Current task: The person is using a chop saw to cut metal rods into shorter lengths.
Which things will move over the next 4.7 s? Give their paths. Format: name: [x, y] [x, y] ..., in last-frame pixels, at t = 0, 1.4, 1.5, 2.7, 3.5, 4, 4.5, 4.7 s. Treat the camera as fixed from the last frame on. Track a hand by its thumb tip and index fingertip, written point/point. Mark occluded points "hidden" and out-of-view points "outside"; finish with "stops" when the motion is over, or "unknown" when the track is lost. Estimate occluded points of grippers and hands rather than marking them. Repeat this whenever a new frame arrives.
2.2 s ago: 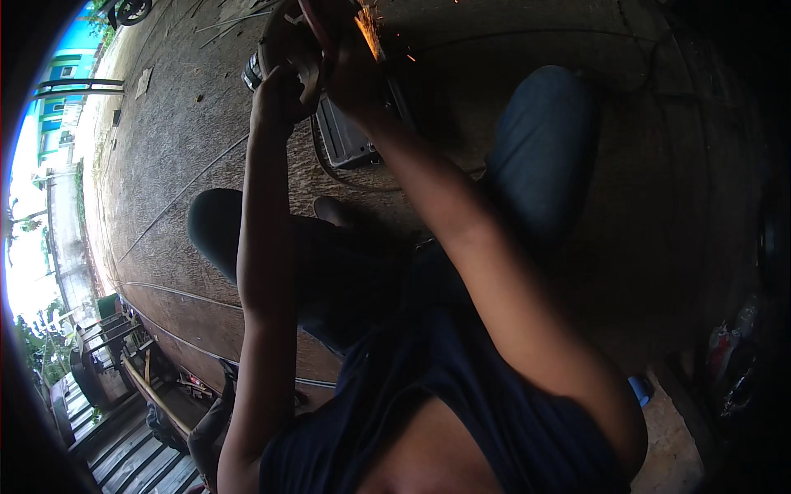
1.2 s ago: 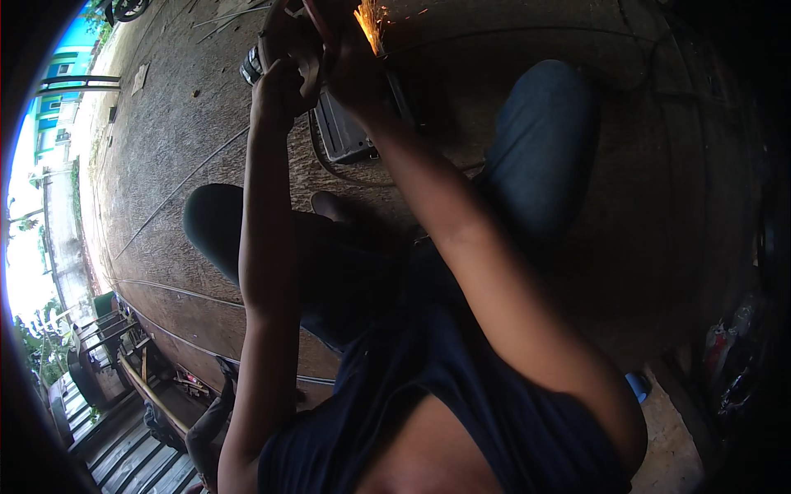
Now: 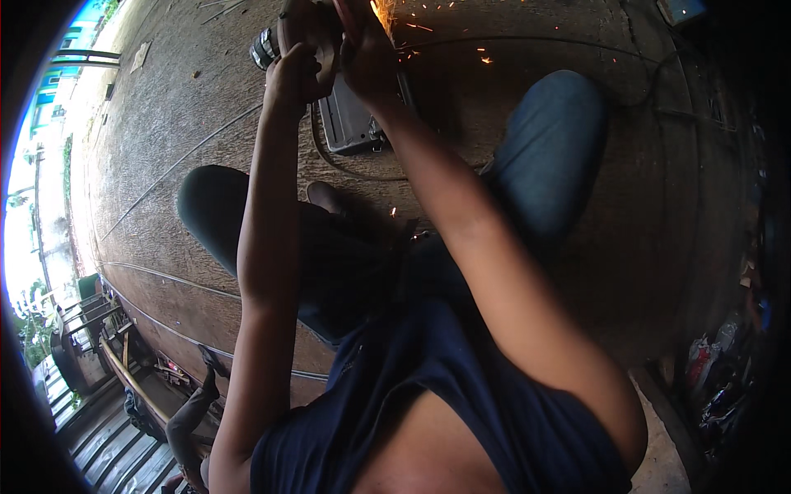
red chop saw: [319, 33] [319, 39] [319, 39] [320, 41] [320, 42] [320, 43] [328, 46] [319, 30]
left hand: [306, 48]/[312, 53] [320, 56]/[316, 55] [316, 54]/[315, 55] [312, 52]/[314, 55] [312, 53]/[313, 58] [313, 56]/[315, 59] [326, 68]/[324, 70] [309, 46]/[303, 45]
right hand: [343, 36]/[363, 16] [346, 38]/[363, 23] [346, 39]/[363, 24] [350, 43]/[364, 20] [351, 48]/[365, 26] [352, 46]/[367, 19] [359, 58]/[376, 34] [349, 38]/[366, 14]

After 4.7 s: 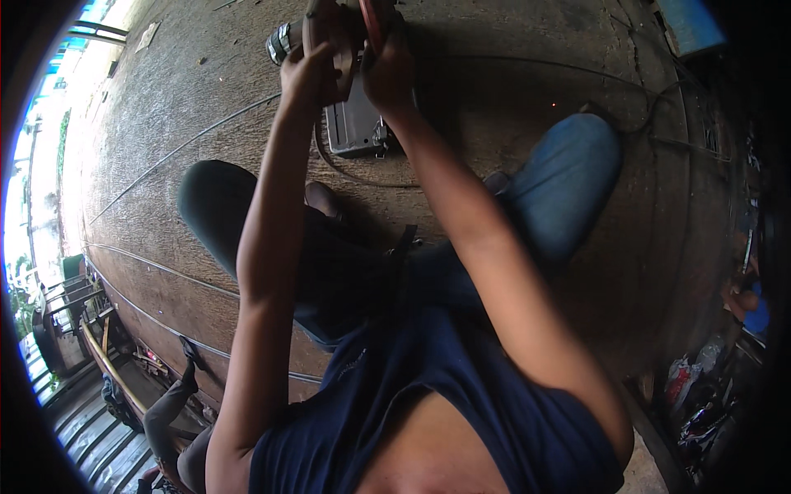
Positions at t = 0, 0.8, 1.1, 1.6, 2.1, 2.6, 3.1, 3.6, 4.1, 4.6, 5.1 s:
red chop saw: [340, 31] [373, 23] [376, 13] [378, 16] stops
short metal rod: [556, 63] [556, 63] [518, 46] [517, 40] [520, 32] [520, 26] [523, 27] [521, 27] stops
left hand: [328, 45]/[321, 44] outside outside outside outside outside outside outside outside outside outside
right hand: [369, 42]/[388, 21] [481, 29]/[484, 27] [473, 62]/[478, 59] [476, 59]/[480, 56] [476, 45]/[478, 43] [473, 35]/[475, 33] [473, 35]/[476, 34] stops

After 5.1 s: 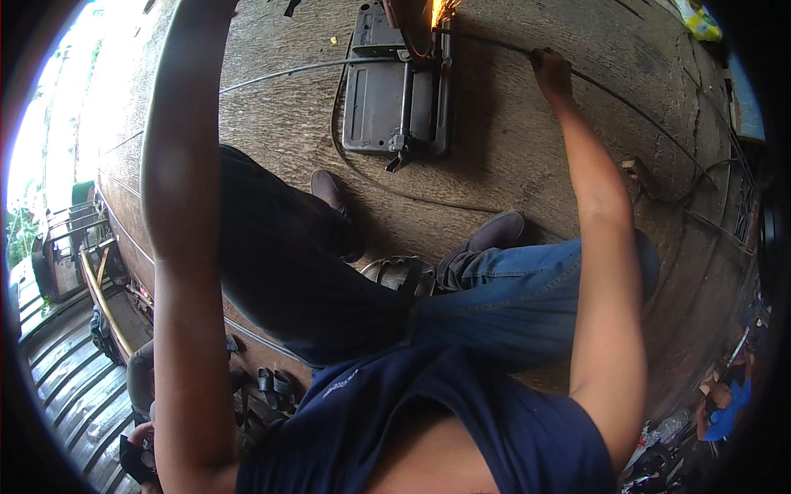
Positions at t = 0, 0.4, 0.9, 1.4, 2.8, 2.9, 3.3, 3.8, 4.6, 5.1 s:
red chop saw: [409, 22] [409, 22] [409, 22] [409, 23] [409, 22] [408, 22] [410, 20] [408, 17] outside outside
short metal rod: [585, 77] [584, 76] [584, 77] [583, 77] [584, 78] [584, 77] [585, 81] [587, 85] [652, 101] [672, 72]
left hand: outside outside outside outside outside outside outside outside outside [543, 5]/outside
right hand: [531, 55]/[532, 54] [531, 55]/[533, 54] [532, 56]/[534, 54] [529, 56]/[531, 55] [531, 55]/[533, 52] [531, 55]/[533, 53] [531, 57]/[534, 56] [533, 63]/[533, 61] [634, 93]/[638, 74] [641, 45]/[654, 35]

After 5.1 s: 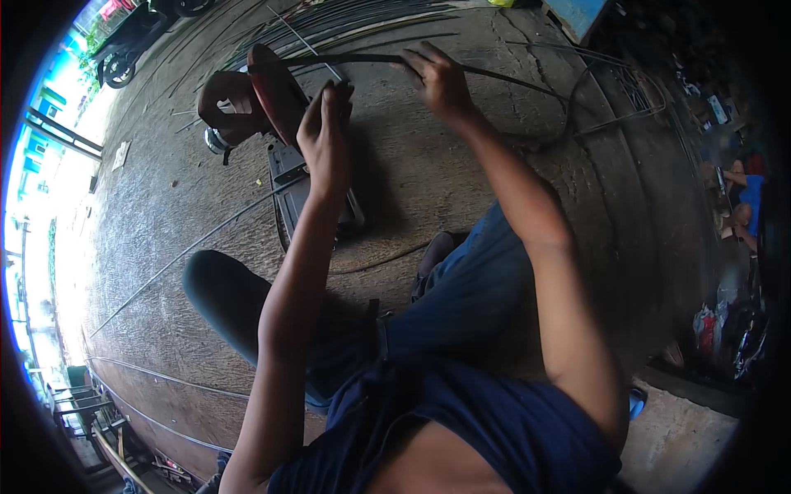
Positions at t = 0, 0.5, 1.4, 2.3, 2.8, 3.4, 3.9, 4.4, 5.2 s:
short metal rod: [426, 62] [465, 64] [341, 62] [301, 88] [356, 91] [339, 93] [244, 89] outside hidden
left hand: [327, 95]/[334, 85] [311, 58]/[321, 49] [136, 148]/[133, 135] [151, 162]/[157, 151] [152, 197]/[152, 189] [145, 199]/[142, 194] [97, 205]/[97, 198] [107, 116]/[92, 120] [148, 159]/[151, 159]
right hand: [400, 66]/[406, 53] [497, 47]/[511, 47] [573, 67]/[555, 55] [576, 81]/[561, 74] [516, 68]/[510, 69] [515, 62]/[508, 60] [609, 60]/[596, 45] outside [507, 45]/[493, 42]

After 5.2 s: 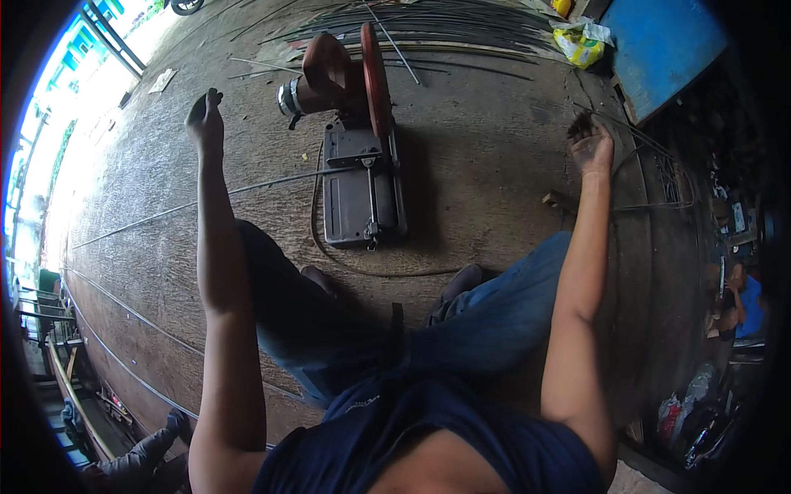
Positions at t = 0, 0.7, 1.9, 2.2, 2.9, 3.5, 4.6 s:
left hand: [213, 91]/[215, 93] [223, 91]/[228, 96] [313, 70]/[310, 61] [310, 70]/[310, 61] [311, 63]/[312, 56] [312, 65]/[313, 56] [316, 77]/[318, 65]
right hand: [593, 119]/[583, 112] [574, 124]/[567, 125] [385, 238]/[378, 238] [390, 242]/[381, 243] [375, 243]/[379, 241] [337, 282]/[338, 274] [353, 257]/[352, 258]

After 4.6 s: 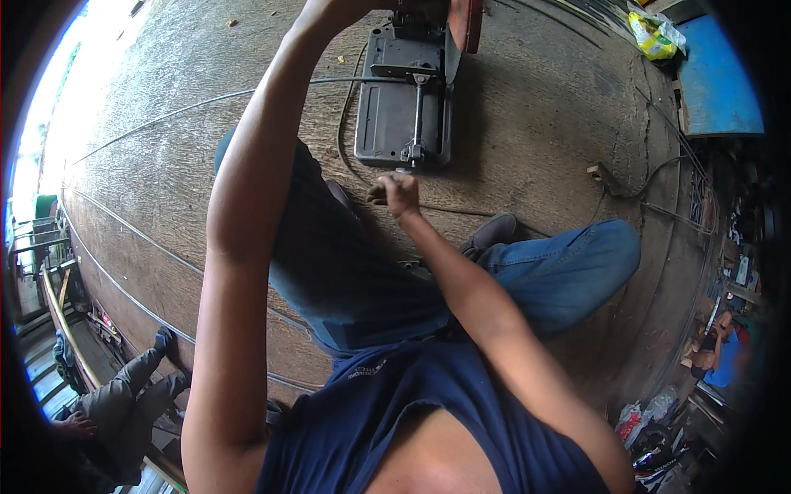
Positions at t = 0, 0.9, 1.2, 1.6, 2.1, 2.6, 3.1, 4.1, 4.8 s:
long metal rod: [213, 100] [213, 100] [213, 100] [213, 100] [223, 90] [255, 89] [276, 85] [277, 86] [343, 65]
saw vise crank handle: [403, 174] [417, 171] [420, 172] [422, 179] [414, 174] stops
left hand: outside outside outside outside [279, 94]/[277, 84] [292, 92]/[292, 92] [330, 92]/[332, 75] [332, 92]/[330, 79] outside
right hand: [384, 179]/[382, 179] [440, 169]/[439, 174] [429, 167]/[429, 173] [428, 167]/[423, 173] [447, 188]/[451, 189] [442, 201]/[441, 202] [438, 200]/[436, 200] [458, 192]/[456, 194] [485, 102]/[480, 104]

